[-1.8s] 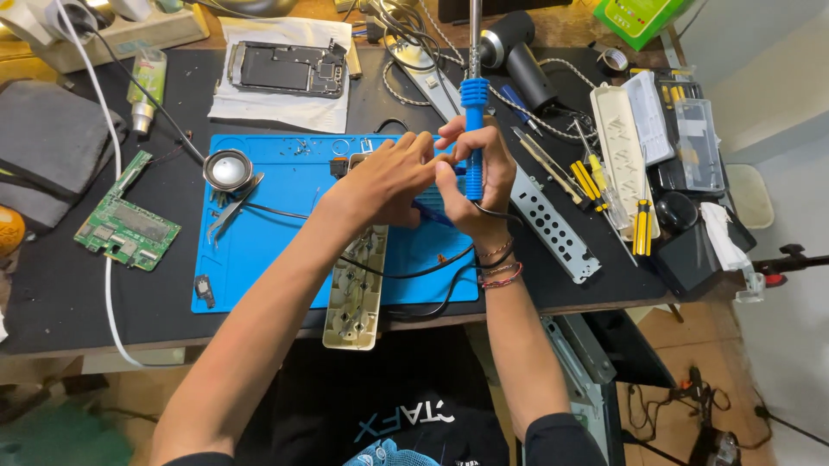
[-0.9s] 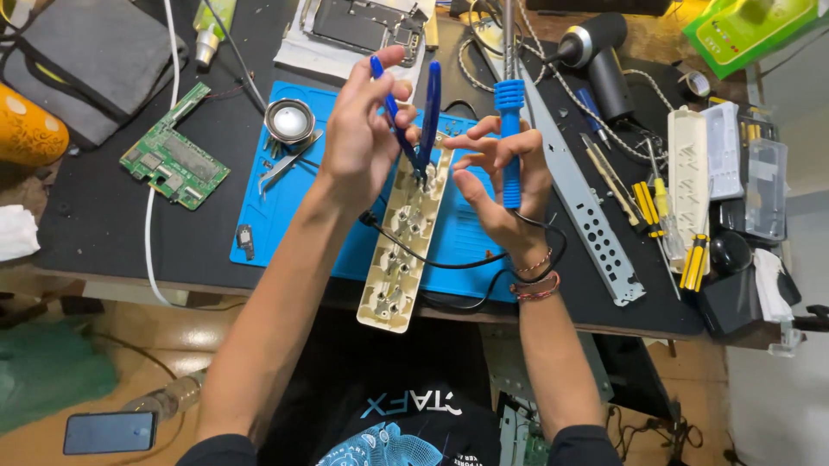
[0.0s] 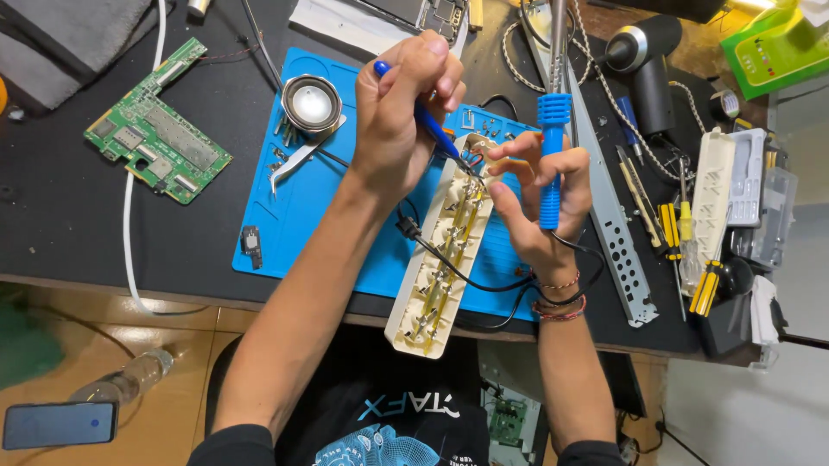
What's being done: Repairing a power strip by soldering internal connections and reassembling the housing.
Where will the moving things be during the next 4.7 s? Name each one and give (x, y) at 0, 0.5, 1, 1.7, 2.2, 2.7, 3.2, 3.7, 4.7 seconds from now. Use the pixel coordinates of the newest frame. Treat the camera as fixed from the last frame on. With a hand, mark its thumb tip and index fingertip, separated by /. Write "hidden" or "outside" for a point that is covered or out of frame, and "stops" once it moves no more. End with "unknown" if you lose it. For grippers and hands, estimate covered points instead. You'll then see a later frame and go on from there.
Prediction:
blue-handled soldering iron: (554, 122) (572, 108) (561, 112) (551, 104) stops
blue-handled cutting pliers: (431, 126) (503, 118) (481, 126) (432, 119) (436, 132) (437, 135) (436, 138) (436, 138) (442, 143)
left hand: (445, 46)/(433, 87) (576, 106)/(528, 124) (487, 65)/(540, 33) (393, 63)/(450, 58) (417, 72)/(432, 87) (430, 79)/(439, 91) (407, 71)/(418, 89) (414, 74)/(420, 91) (433, 84)/(422, 99)
right hand: (495, 185)/(541, 182) (524, 174)/(576, 171) (501, 169)/(552, 174) (478, 158)/(528, 158) (476, 159)/(527, 158) (478, 160)/(524, 162) stops

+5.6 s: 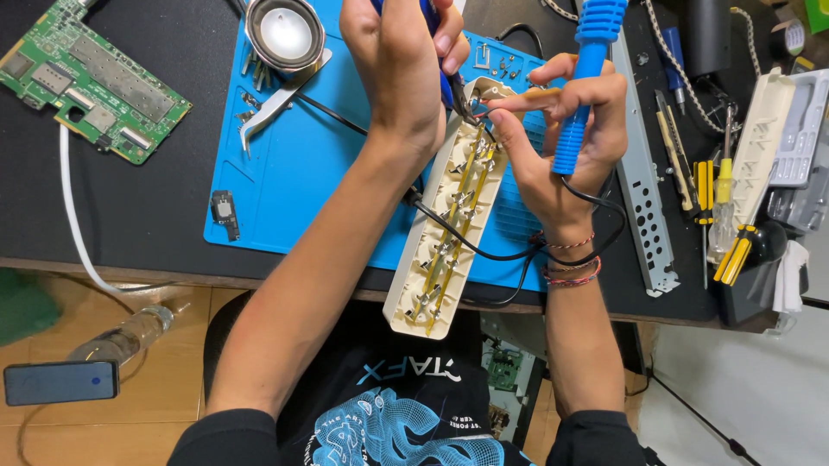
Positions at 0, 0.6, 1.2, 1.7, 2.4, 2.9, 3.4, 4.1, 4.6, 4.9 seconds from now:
blue-handled soldering iron: (596, 32) (592, 32) (587, 31) (587, 32) (575, 32) (567, 28) stops
blue-handled cutting pliers: (449, 78) (440, 77) (429, 80) (426, 79) (413, 59) (415, 56) (420, 62) (425, 69) stops
left hand: outside/(423, 8) outside/(414, 16) outside/(403, 23) (381, 2)/(393, 31) outside outside outside outside/(397, 1) outside/(397, 4) outside/(394, 5)
right hand: (497, 106)/(555, 110) (498, 105)/(555, 112) (494, 106)/(550, 110) (494, 106)/(550, 110) (493, 112)/(542, 108) (482, 107)/(536, 105) stops

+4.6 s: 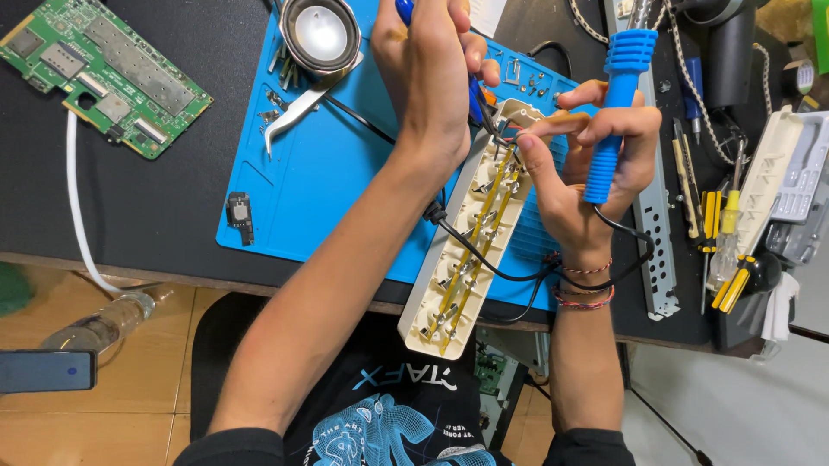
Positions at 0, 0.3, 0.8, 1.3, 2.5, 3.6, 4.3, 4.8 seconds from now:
left hand: (450, 2)/(452, 21) (443, 9)/(448, 21) outside/(459, 47) outside/(443, 38) outside/(470, 23) outside/(433, 25) outside/(445, 12) outside

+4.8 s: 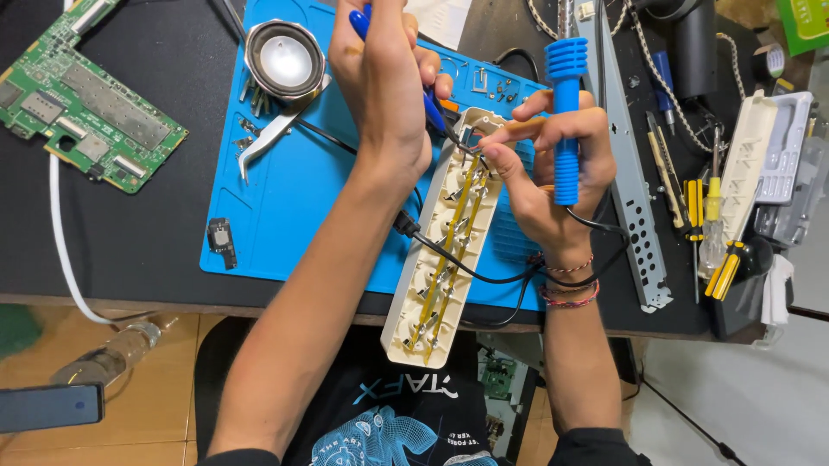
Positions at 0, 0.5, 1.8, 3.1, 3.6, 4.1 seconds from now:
blue-handled soldering iron: (566, 70) (576, 71) (575, 71) (634, 74) (651, 76) (678, 99)
blue-handled cutting pliers: (430, 104) (427, 97) (436, 108) (490, 45) (460, 24) hidden
open cream power strip with brass rails: (447, 238) (458, 234) (464, 234) (463, 248) (466, 256) (478, 275)
left hand: outside/(395, 22) outside/(406, 32) (418, 14)/(414, 41) (578, 65)/outside (507, 53)/outside (507, 27)/(496, 10)
right hand: (490, 142)/(544, 143) (498, 141)/(550, 139) (500, 141)/(552, 142) (550, 126)/(601, 131) (555, 132)/(608, 135) (576, 148)/(627, 154)

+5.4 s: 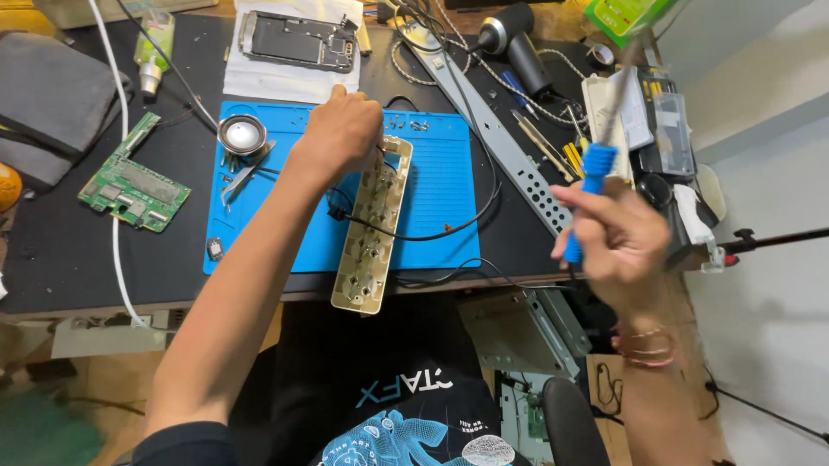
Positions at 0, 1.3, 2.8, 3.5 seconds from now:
blue-handled soldering iron: (597, 168) (532, 231) (499, 202) (499, 202)
open cream power strip with brass rails: (373, 225) (372, 219) (360, 209) (354, 208)
left hand: (371, 150)/(372, 146) (363, 143)/(353, 129) (363, 114)/(364, 91) (367, 112)/(358, 93)
right hand: (579, 214)/(556, 197) (448, 218)/(443, 198) (384, 143)/(370, 122) (333, 167)/(365, 120)

